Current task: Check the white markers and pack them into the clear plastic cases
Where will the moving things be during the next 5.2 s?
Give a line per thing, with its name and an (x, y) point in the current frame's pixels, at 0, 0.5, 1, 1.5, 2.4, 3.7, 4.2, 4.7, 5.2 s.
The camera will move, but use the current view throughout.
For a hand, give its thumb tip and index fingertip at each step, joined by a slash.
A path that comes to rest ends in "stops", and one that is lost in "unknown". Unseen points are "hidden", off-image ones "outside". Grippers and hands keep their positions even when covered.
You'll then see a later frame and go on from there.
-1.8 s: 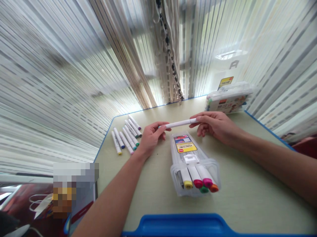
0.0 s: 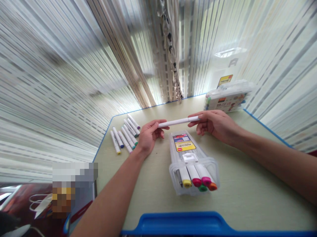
left hand: (161, 123)/(166, 122) (161, 123)/(167, 122) (160, 124)/(166, 122) (161, 124)/(166, 122) (171, 129)/(171, 128) (166, 123)/(170, 123) (170, 128)/(171, 126) (168, 126)/(170, 124) (172, 130)/(170, 129)
right hand: (197, 119)/(189, 119) (197, 120)/(189, 119) (198, 120)/(189, 120) (198, 120)/(189, 120) (188, 128)/(189, 126) (191, 118)/(189, 120) (190, 121)/(188, 122) (190, 121)/(188, 121) (188, 126)/(189, 126)

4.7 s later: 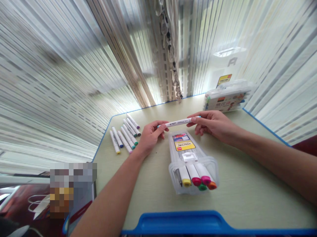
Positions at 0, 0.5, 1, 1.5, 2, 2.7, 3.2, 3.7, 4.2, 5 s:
left hand: (167, 126)/(169, 123) (172, 130)/(170, 128) (166, 125)/(169, 123) (163, 123)/(166, 120) (164, 123)/(167, 121) (166, 124)/(167, 121) (166, 125)/(166, 121) (171, 126)/(169, 120) (177, 132)/(174, 121) (167, 124)/(164, 122)
right hand: (189, 120)/(187, 121) (187, 125)/(189, 125) (190, 120)/(188, 121) (193, 117)/(187, 116) (197, 113)/(189, 113) (196, 113)/(191, 113) (193, 115)/(190, 114) (193, 115)/(191, 114) (192, 118)/(188, 115) (191, 120)/(193, 114)

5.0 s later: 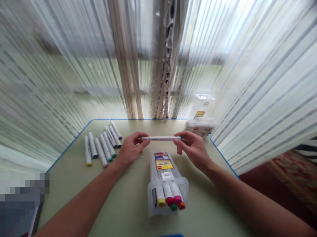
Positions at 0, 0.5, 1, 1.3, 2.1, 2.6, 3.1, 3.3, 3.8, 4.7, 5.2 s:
right hand: (173, 142)/(175, 137) (173, 148)/(172, 140) (177, 139)/(176, 136) (177, 136)/(175, 135) (173, 142)/(172, 141) stops

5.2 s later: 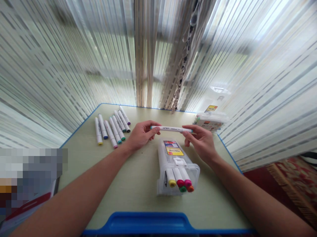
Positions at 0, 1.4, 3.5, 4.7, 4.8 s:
white marker with teal ends: (171, 129) (172, 129) (196, 209) (176, 176) (175, 173)
right hand: (183, 132)/(182, 128) (183, 132)/(182, 128) outside (176, 192)/(176, 175) (177, 192)/(176, 175)

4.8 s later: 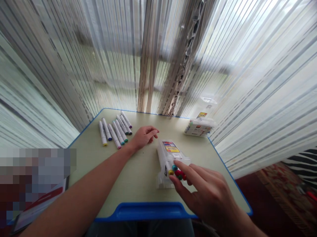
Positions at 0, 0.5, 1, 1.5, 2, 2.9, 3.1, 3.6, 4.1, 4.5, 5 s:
white marker with teal ends: (173, 165) (173, 165) (173, 165) (173, 165) (173, 165) (171, 167) (174, 178) hidden hidden hidden hidden
narrow clear plastic marker case: (171, 161) (171, 161) (171, 161) (171, 161) (171, 161) (173, 173) (176, 182) (179, 180) (178, 182) (164, 177) (169, 158)
left hand: (158, 131)/(159, 134) (158, 132)/(159, 134) (159, 133)/(159, 135) (158, 133)/(158, 134) (153, 165)/(154, 149) (166, 192)/(159, 167) (163, 206)/(162, 175) (175, 216)/(167, 180) (170, 203)/(166, 180) (174, 180)/(155, 147) (179, 143)/(177, 138)
right hand: (175, 178)/(174, 165) (196, 130)/(195, 135) (177, 134)/(174, 136) (176, 134)/(174, 135) (193, 187)/(188, 165) (188, 232)/(185, 195) (193, 223)/(188, 202) (188, 204)/(194, 173) (187, 212)/(186, 172) (185, 215)/(175, 164) (178, 173)/(179, 160)

